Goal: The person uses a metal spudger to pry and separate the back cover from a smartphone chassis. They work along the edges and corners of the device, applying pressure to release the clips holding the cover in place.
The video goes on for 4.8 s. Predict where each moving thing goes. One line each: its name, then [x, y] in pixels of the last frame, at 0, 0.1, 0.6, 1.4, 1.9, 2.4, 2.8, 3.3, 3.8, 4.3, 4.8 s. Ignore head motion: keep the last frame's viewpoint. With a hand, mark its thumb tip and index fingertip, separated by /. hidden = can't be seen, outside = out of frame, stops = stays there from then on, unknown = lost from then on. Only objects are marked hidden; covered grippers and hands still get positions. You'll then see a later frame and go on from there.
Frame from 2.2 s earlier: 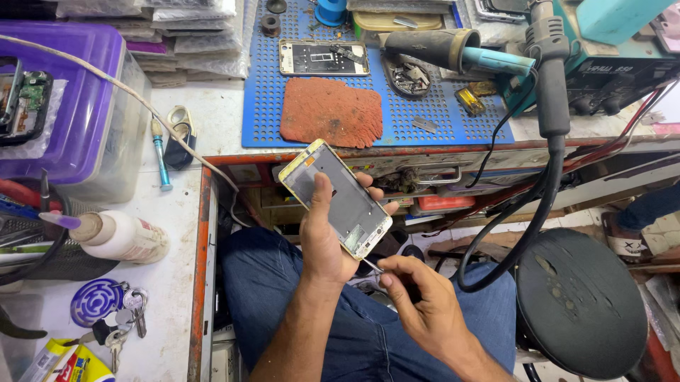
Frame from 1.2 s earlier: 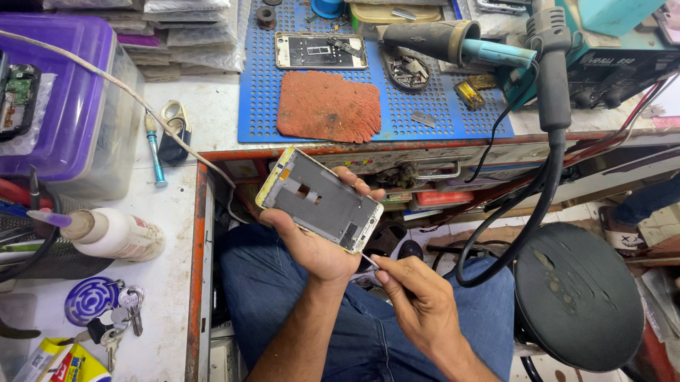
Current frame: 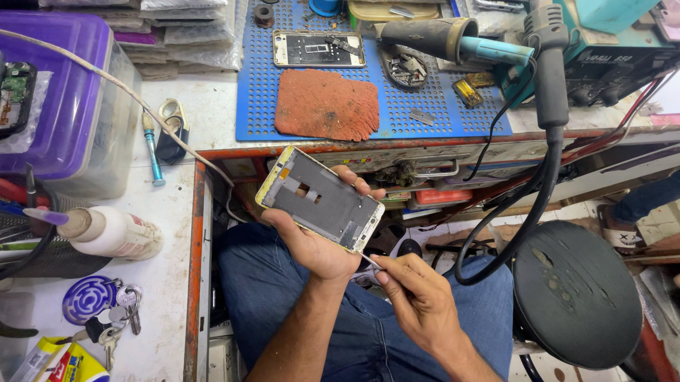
gold-edged smartphone chassis: [320, 199] [321, 200] [321, 199] [310, 183] [310, 182] [309, 191] [319, 204] [325, 182] [323, 104] [329, 97] [319, 108]
thin metal spudger: [379, 267] [379, 269] [377, 269] [362, 256] [358, 254] [362, 258] [367, 262] [391, 277] [405, 286] [462, 265] [508, 287]
left hand: [262, 219]/[319, 161] [263, 220]/[321, 162] [261, 220]/[321, 161] [244, 202]/[313, 144] [244, 196]/[311, 143] [254, 223]/[312, 151] [282, 256]/[331, 169] [267, 179]/[331, 148] [331, 80]/[303, 63] [345, 74]/[312, 44] [491, 274]/[491, 262]
right hand: [381, 278]/[375, 259] [381, 276]/[373, 262] [380, 275]/[375, 261] [366, 260]/[357, 251] [362, 261]/[356, 249] [364, 261]/[369, 234] [356, 258]/[360, 243] [387, 252]/[388, 265] [389, 294]/[388, 281] [465, 271]/[456, 252] [510, 303]/[502, 283]

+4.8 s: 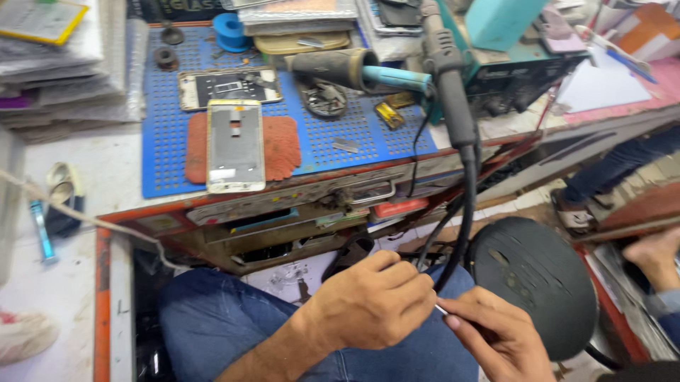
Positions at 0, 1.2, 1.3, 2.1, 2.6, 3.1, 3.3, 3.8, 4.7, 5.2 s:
gold-edged smartphone chassis: [235, 145] [235, 145] [235, 145] [215, 138] stops
thin metal spudger: [444, 312] [392, 293] [413, 300] [268, 158] [253, 170] [259, 175] stops
left hand: [421, 308]/[421, 294] [382, 284]/[383, 268] [357, 265]/[361, 254] [238, 189]/[172, 138] [236, 186]/[163, 138] [237, 185]/[170, 141] stops
right hand: [453, 324]/[443, 304] [403, 303]/[399, 275] [411, 325]/[398, 268] [241, 174]/[237, 161] [225, 185]/[225, 171] stops

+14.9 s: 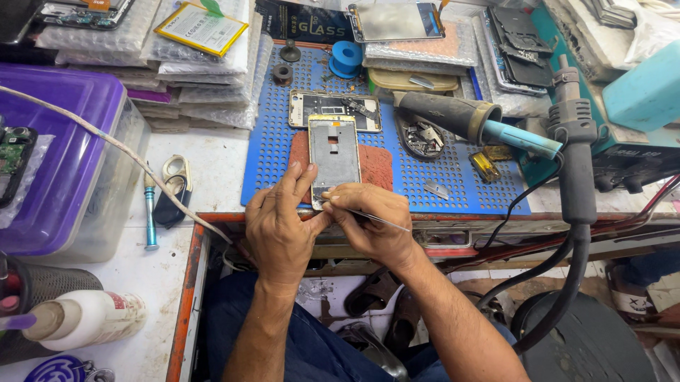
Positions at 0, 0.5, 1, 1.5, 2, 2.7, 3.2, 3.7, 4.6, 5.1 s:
gold-edged smartphone chassis: [335, 160] [335, 162] [337, 165] [337, 162] [340, 165] [345, 171] [345, 171] [345, 171] [327, 158] [325, 154]
thin metal spudger: [369, 216] [369, 217] [369, 218] [367, 214] [369, 221] [481, 279] outside [445, 375] [402, 167] [370, 171]
left hand: [337, 208]/[296, 166] [340, 207]/[297, 169] [338, 206]/[295, 169] [337, 207]/[299, 167] [338, 214]/[300, 171] [426, 294]/[428, 283] outside [443, 320]/[437, 312] [340, 210]/[307, 172] [338, 210]/[309, 174]
right hand: [328, 207]/[336, 200] [327, 207]/[335, 200] [330, 209]/[338, 202] [329, 205]/[335, 198] [336, 205]/[342, 198] [442, 276]/[447, 264] outside [459, 375]/[463, 366] [363, 190]/[371, 171] [348, 195]/[353, 177]

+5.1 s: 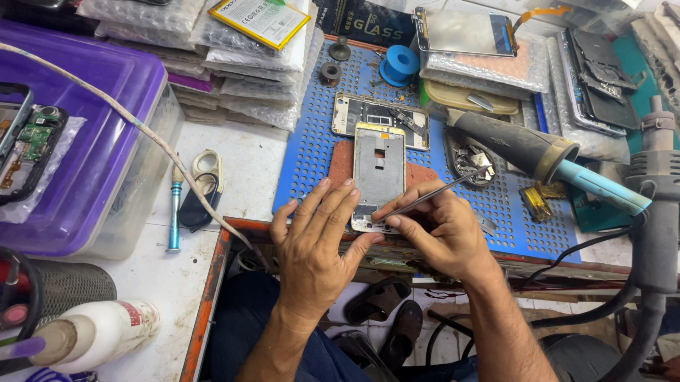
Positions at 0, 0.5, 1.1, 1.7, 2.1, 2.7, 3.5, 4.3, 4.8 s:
thin metal spudger: [423, 198] [429, 201] [429, 202] [428, 202] [425, 204] [419, 213] stops
right hand: [394, 220]/[403, 202] [389, 223]/[398, 206] [387, 223]/[396, 207] [386, 221]/[396, 208] [382, 218]/[392, 207] stops

